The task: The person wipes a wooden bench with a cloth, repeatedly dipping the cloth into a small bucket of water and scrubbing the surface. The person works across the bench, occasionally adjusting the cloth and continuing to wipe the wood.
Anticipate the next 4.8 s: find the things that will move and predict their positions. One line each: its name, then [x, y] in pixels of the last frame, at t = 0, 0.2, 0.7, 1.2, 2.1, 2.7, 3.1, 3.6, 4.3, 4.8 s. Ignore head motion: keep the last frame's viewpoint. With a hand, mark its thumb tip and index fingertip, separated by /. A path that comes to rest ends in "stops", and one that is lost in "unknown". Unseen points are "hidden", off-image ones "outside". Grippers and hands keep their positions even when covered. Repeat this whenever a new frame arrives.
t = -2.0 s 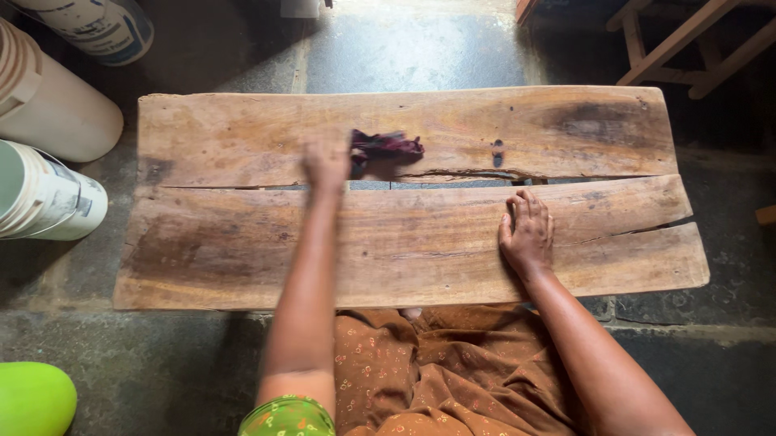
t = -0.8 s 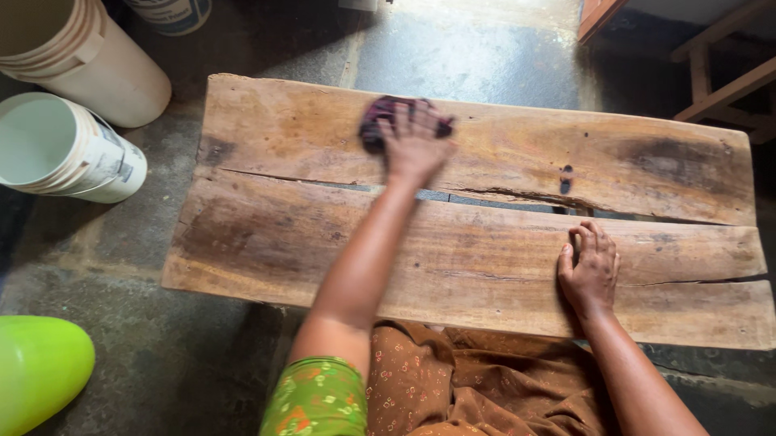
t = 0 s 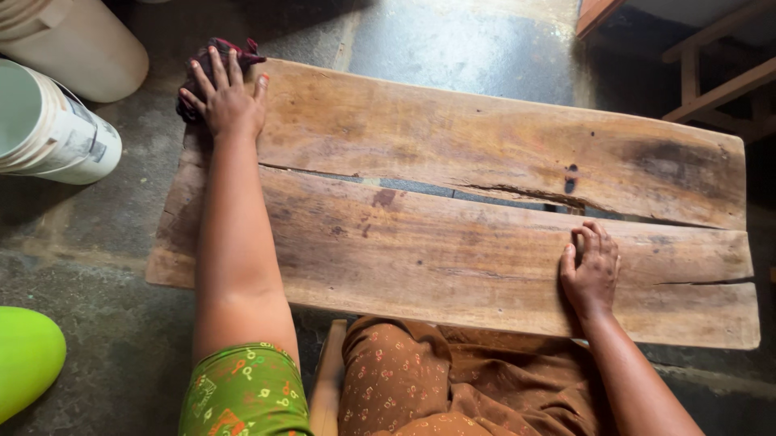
dark maroon cloth: [218, 75] [217, 102] [338, 159] [218, 155] [303, 194] [366, 202] [492, 222] [319, 207] [198, 165] [232, 245]
left hand: [266, 78]/[233, 51] [269, 104]/[233, 75] [393, 189]/[367, 149] [280, 151]/[235, 127] [372, 212]/[334, 177] [422, 231]/[394, 188] [540, 272]/[518, 217] [365, 230]/[343, 191] [249, 164]/[199, 144] [306, 236]/[246, 219]
right hand: [572, 249]/[580, 232] [574, 250]/[582, 232] [572, 252]/[582, 235] [569, 246]/[577, 234] [573, 245]/[582, 229] [571, 248]/[580, 232] [571, 248]/[580, 232] [573, 249]/[581, 233] [574, 249]/[583, 239] [583, 260]/[599, 232]

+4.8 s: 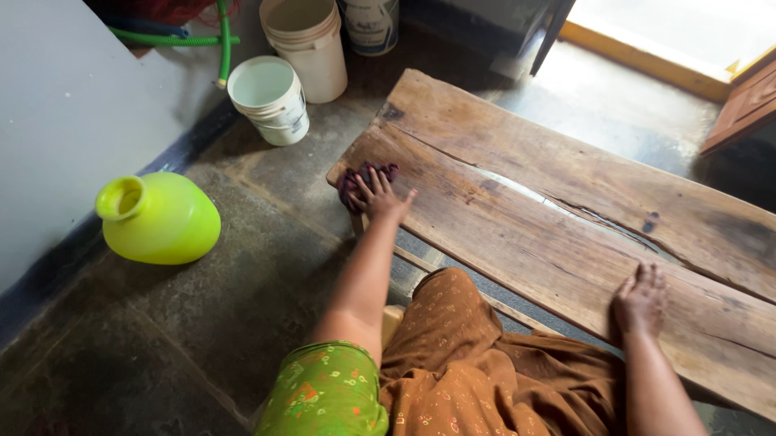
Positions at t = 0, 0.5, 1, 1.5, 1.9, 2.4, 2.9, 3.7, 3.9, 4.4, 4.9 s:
dark maroon cloth: [364, 184] [494, 250] [558, 300] [560, 249] [510, 206] [608, 250] [552, 221] [518, 197] [465, 177] [629, 247] [634, 268]
left hand: [415, 192]/[380, 169] [541, 292]/[527, 253] [542, 304]/[561, 285] [492, 241]/[483, 222] [492, 246]/[485, 205] [494, 242]/[483, 202] [499, 249]/[485, 209] [495, 238]/[494, 196] [494, 240]/[495, 194] [498, 244]/[489, 211] [498, 249]/[491, 218]
right hand: [630, 275]/[650, 258] [591, 309]/[611, 286] [552, 306]/[559, 295] [563, 265]/[585, 253] [479, 227]/[488, 203] [595, 249]/[613, 245] [531, 226]/[540, 217] [502, 205]/[507, 192] [442, 200]/[449, 176] [602, 259]/[615, 240] [594, 266]/[617, 252]

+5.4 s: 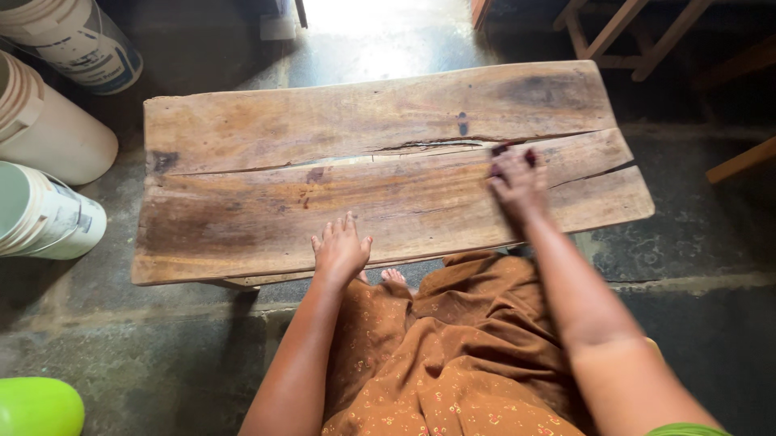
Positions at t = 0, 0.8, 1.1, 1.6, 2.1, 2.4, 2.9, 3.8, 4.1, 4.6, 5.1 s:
dark maroon cloth: [513, 159] [518, 173] [468, 208] [539, 214] [633, 267] [578, 293] [525, 304] [513, 315] [521, 316] [526, 312] [524, 310]
left hand: [369, 238]/[345, 211] [372, 238]/[353, 209] [381, 236]/[372, 204] [398, 246]/[395, 215] [418, 246]/[418, 221] [479, 217]/[481, 200] [512, 217]/[514, 189] stops
right hand: [490, 179]/[497, 158] [488, 190]/[498, 169] [446, 219]/[443, 210] [570, 188]/[565, 189] [626, 264]/[636, 258] [576, 298]/[588, 290] [536, 312]/[528, 296] [511, 305]/[510, 312] [528, 305]/[527, 305] [523, 301]/[523, 302] [528, 297]/[524, 307]

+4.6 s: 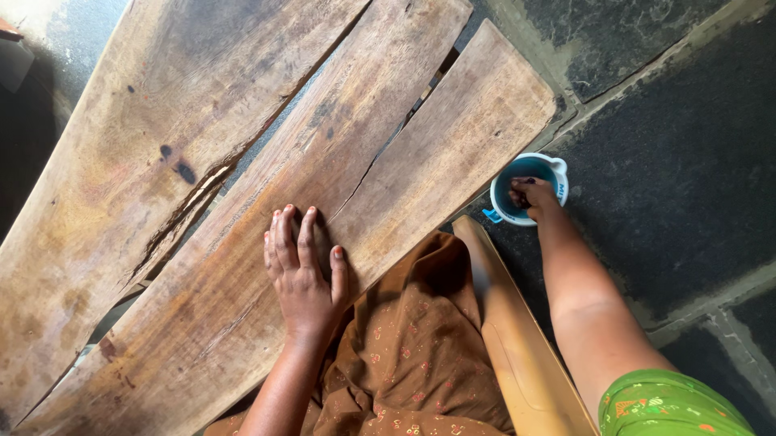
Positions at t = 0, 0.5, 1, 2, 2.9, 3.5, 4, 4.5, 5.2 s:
dark maroon cloth: [521, 193] [518, 191] [521, 193] [528, 184] [357, 290] [230, 333] [235, 312] [233, 309] [352, 153]
left hand: [337, 248]/[309, 208] [338, 248]/[310, 210] [336, 249]/[307, 211] [334, 250]/[302, 213] [345, 370]/[302, 325] [212, 370]/[208, 365] [191, 363]/[178, 360] [211, 371]/[192, 353] [225, 362]/[200, 343]
right hand: [511, 180]/[513, 180] [517, 171]/[516, 187] [517, 176]/[516, 179] [521, 178]/[529, 182] [384, 308]/[340, 263] [264, 310]/[260, 296] [280, 229]/[254, 214] [243, 327]/[217, 298] [331, 182]/[311, 136]

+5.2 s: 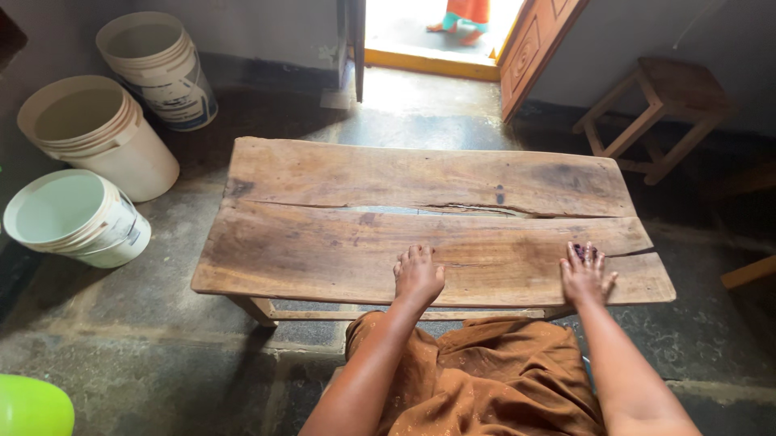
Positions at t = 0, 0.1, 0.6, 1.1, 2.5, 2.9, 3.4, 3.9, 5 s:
dark maroon cloth: [583, 253] [574, 253] [440, 252] [555, 225] [510, 255] [485, 255] [443, 255] [455, 219] [362, 225]
left hand: [443, 268]/[429, 249] [443, 270]/[428, 249] [436, 271]/[421, 248] [436, 272]/[423, 247] [443, 273]/[428, 244] [417, 232]/[412, 216] [434, 253]/[424, 231] [480, 246]/[464, 222] [440, 252]/[438, 233]
right hand: [557, 255]/[566, 235] [549, 255]/[563, 240] [434, 272]/[429, 248] [535, 236]/[540, 218] [486, 265]/[508, 242] [422, 258]/[418, 239] [505, 245]/[517, 227] stops

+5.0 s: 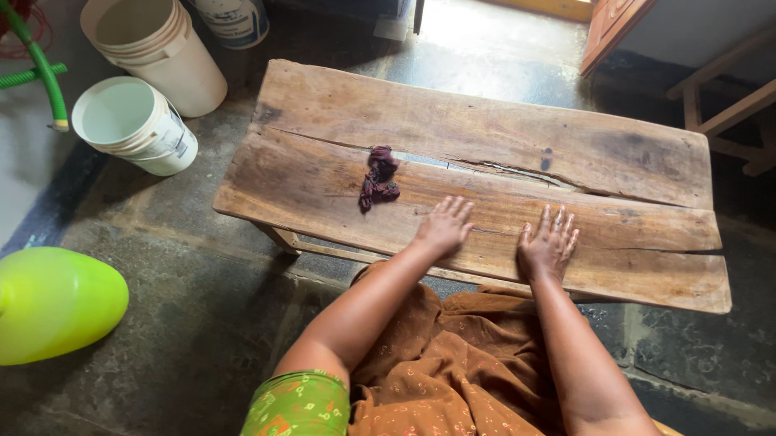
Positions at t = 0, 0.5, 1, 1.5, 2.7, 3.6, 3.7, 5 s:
dark maroon cloth: [380, 179] [388, 183] [427, 189] [282, 152] [272, 139] [285, 183] [355, 194] [488, 244]
left hand: [458, 220]/[461, 200] [388, 199]/[382, 187] [433, 207]/[426, 178] [302, 164]/[286, 140] [261, 157]/[282, 134] [283, 193]/[292, 180] [346, 204]/[357, 193] [466, 284]/[492, 249]

